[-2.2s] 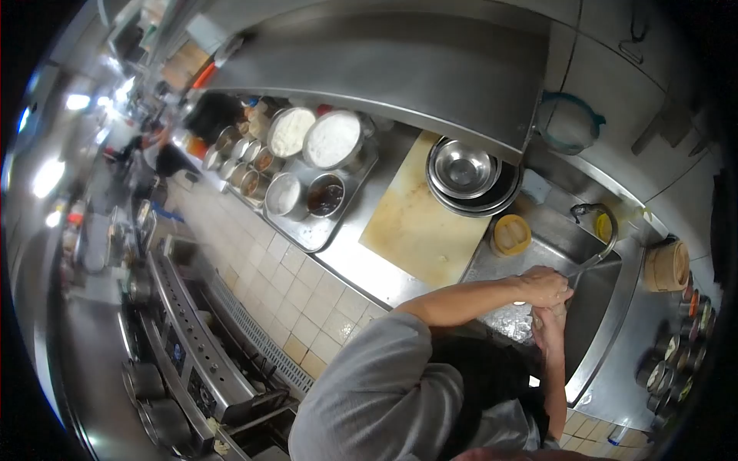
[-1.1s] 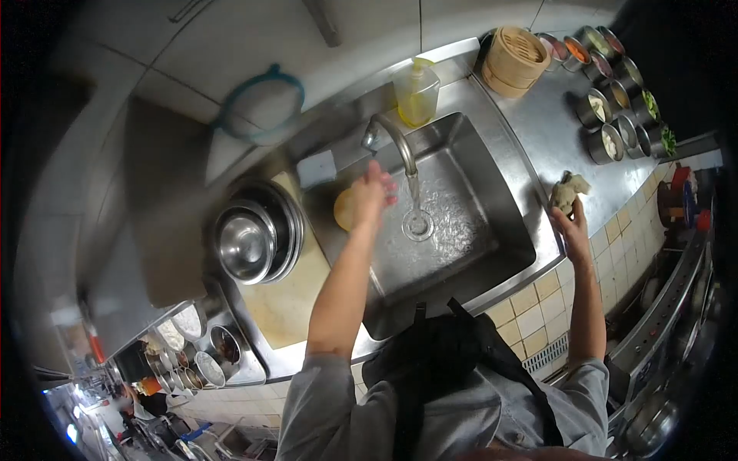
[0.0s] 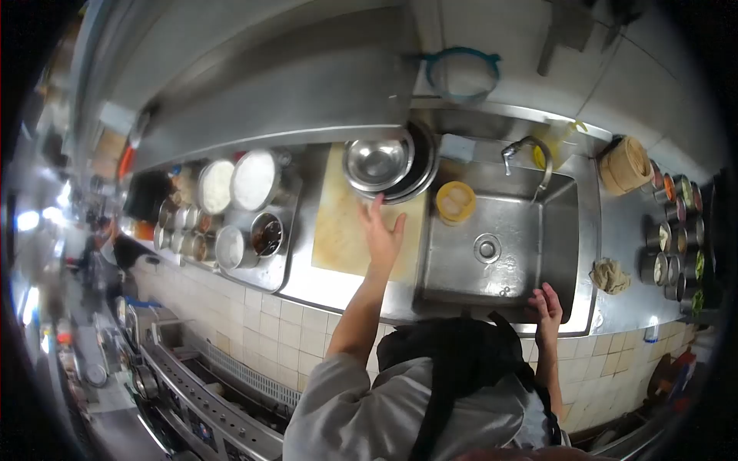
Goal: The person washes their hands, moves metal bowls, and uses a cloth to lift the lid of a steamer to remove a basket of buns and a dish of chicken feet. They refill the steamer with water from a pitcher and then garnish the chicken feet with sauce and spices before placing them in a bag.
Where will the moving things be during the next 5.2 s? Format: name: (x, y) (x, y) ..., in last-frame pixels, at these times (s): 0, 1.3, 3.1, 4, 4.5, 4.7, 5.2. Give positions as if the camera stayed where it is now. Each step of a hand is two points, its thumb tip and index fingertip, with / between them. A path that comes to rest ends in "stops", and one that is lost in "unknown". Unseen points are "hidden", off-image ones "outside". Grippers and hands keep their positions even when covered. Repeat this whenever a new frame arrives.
stack of steel bowls: (386, 161) (253, 280) hidden hidden hidden hidden hidden
left hand: (403, 215)/(378, 196) (270, 348)/(247, 343) unknown
right hand: (541, 296)/(544, 285) (433, 267)/(431, 253) unknown

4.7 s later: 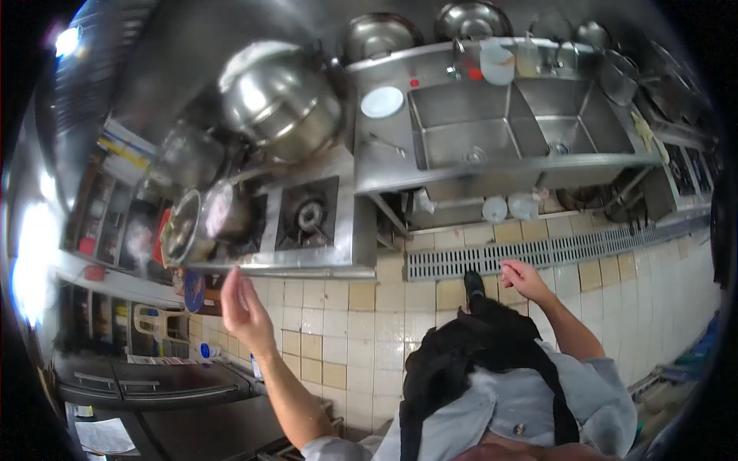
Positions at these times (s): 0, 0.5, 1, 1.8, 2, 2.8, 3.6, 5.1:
white cloth: (254, 56) (254, 56) (262, 53) (263, 65) (261, 63) (146, 119) (154, 162) (176, 98)
domed steel steamer lid: (272, 90) (272, 90) (272, 90) (269, 91) (269, 90) (185, 135) (188, 180) (211, 120)
metal tongs: (386, 144) (386, 144) (386, 144) (377, 141) (387, 141) (304, 46) (284, 79) (353, 32)
bamboo basket of buns: hidden hidden hidden hidden hidden (276, 70) (280, 78) (355, 31)
left hand: (246, 284)/(236, 271) (229, 65)/(225, 58) (238, 58)/(234, 54) (244, 58)/(234, 58) (246, 57)/(236, 60) (132, 128)/(127, 134) (138, 172)/(137, 176) (159, 105)/(155, 106)
right hand: (504, 270)/(500, 265) (427, 158)/(424, 148) (386, 138)/(387, 126) (386, 148)/(384, 138) (395, 148)/(392, 142) (310, 41)/(312, 36) (290, 73)/(297, 67) (365, 28)/(370, 23)

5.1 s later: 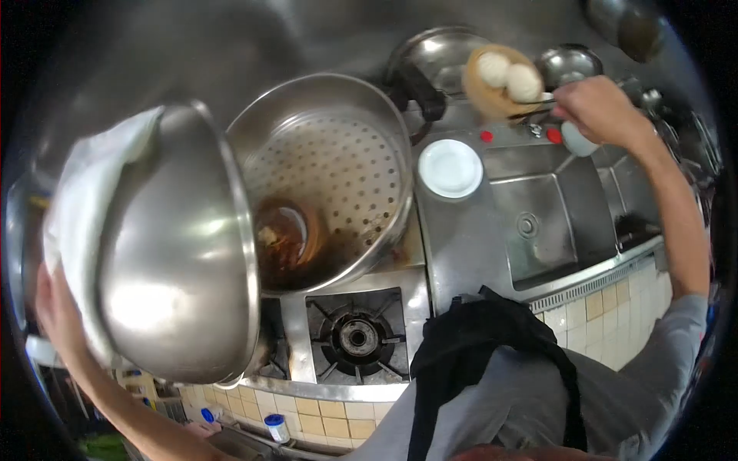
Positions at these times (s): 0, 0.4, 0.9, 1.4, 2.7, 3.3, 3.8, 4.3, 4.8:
white cloth: (84, 213) (143, 147) (266, 100) (274, 95) (92, 142) (182, 234) (167, 226) (120, 211) (169, 220)
domed steel steamer lid: (171, 248) (221, 212) (300, 183) (305, 179) (286, 175) (286, 175) (289, 173) (263, 159) (291, 176)
perforated steel steamer tier: (323, 179) (323, 179) (323, 179) (323, 179) (323, 179) (323, 179) (375, 247) (356, 210) (378, 229)
metal tongs: (534, 105) (469, 170) (484, 188) (452, 257) (468, 257) stops
bamboo basket of buns: (504, 82) (453, 154) (450, 165) stops
left hand: (54, 269)/(50, 259) (90, 190)/(90, 178) (218, 104)/(203, 96) (231, 100)/(214, 92) (59, 143)/(72, 146) (167, 224)/(173, 237) (165, 223)/(173, 221) (132, 213)/(144, 210) (171, 215)/(180, 216)
right hand: (561, 112)/(570, 106) (495, 169)/(500, 167) (496, 208)/(494, 192) (475, 267)/(466, 251) (483, 172)/(474, 160) (437, 91)/(430, 99) (435, 87)/(430, 94) (438, 57)/(433, 69) (435, 98)/(430, 106)

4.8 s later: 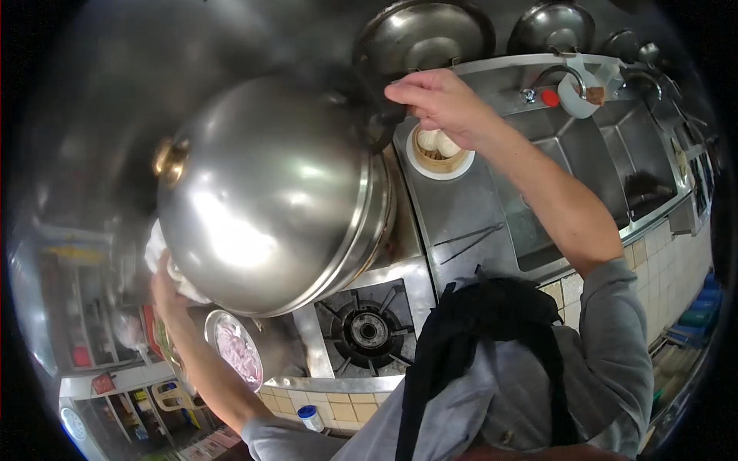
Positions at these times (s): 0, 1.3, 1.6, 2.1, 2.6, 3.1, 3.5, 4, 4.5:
white cloth: (164, 256) (256, 341) (317, 326) hidden hidden hidden hidden hidden (312, 327)
domed steel steamer lid: (263, 196) (303, 179) stops
perforated steel steamer tier: (363, 230) (354, 215) stops
white plastic pitcher: hidden hidden hidden (565, 229) (565, 229) (565, 229) (569, 226) (621, 268) (669, 209)
left hand: (164, 251)/(174, 249) (288, 355)/(291, 362) (349, 337)/(339, 339) (474, 326)/(455, 318) (627, 286)/(621, 274) (598, 255)/(587, 249) (582, 238)/(566, 236) (622, 262)/(616, 262) (671, 231)/(662, 220)
right hand: (387, 91)/(387, 99) (514, 243)/(508, 246) (537, 252)/(531, 253) (622, 299)/(614, 297) (648, 327)/(644, 325) (633, 328)/(628, 328) (618, 322)/(613, 322) (636, 313)/(631, 313) (657, 302)/(651, 302)

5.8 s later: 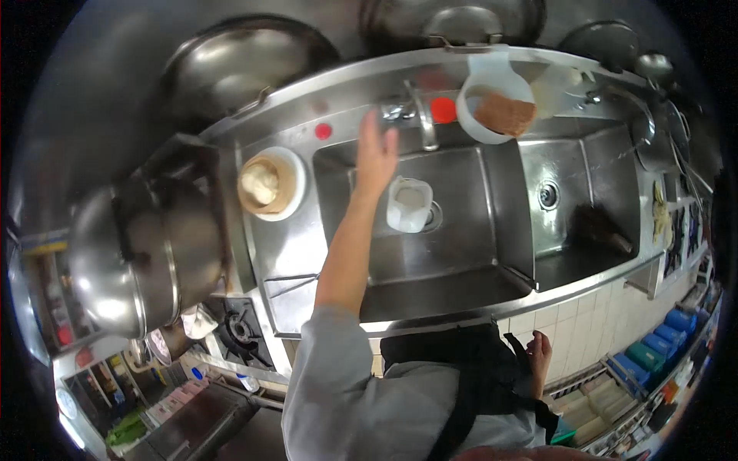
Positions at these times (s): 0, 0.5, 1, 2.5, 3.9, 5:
bamboo basket of buns: (265, 184) (265, 184) (265, 184) (260, 160) (610, 362) (682, 339)
small white plate: (280, 183) (280, 183) (280, 183) (272, 174) (606, 363) (678, 342)
white plastic pitcher: (408, 204) (408, 204) (418, 201) (425, 202) (425, 202) hidden
left hand: (392, 134)/(375, 116) (369, 121)/(385, 135) (428, 220)/(413, 211) (259, 193)/(260, 195) (616, 354)/(621, 341) (694, 322)/(689, 328)
right hand: (539, 335)/(533, 334) (531, 336)/(526, 335) (528, 336)/(523, 334) (525, 326)/(524, 323) (629, 372)/(622, 356) (651, 395)/(652, 386)

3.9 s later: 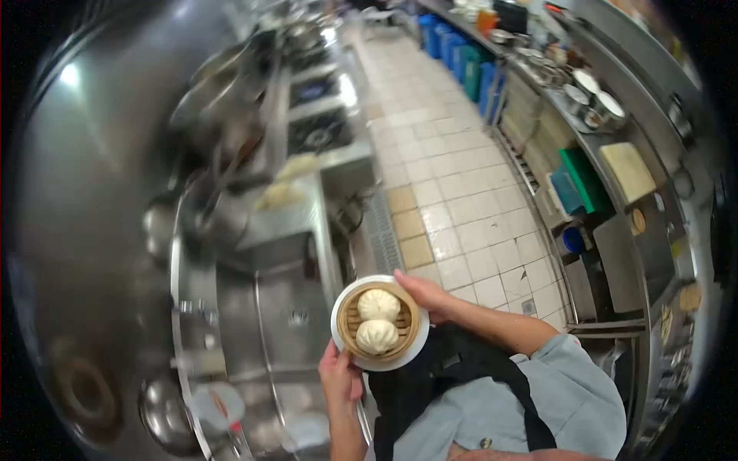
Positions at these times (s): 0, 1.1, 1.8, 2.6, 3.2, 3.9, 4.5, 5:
bamboo basket of buns: (378, 322) (392, 85) (389, 38) (382, 7) outside outside outside outside
small white plate: (381, 326) (397, 96) (394, 46) (384, 12) (382, 3) outside outside outside
left hand: (345, 349)/(341, 332) (365, 86)/(377, 88) (368, 38)/(377, 42) (369, 7)/(377, 9) outside/(373, 1) outside outside outside
right hand: (392, 276)/(378, 291) (479, 95)/(468, 100) (472, 66)/(468, 69) (453, 30)/(450, 32) (431, 11)/(430, 13) (419, 0)/(417, 2) outside outside

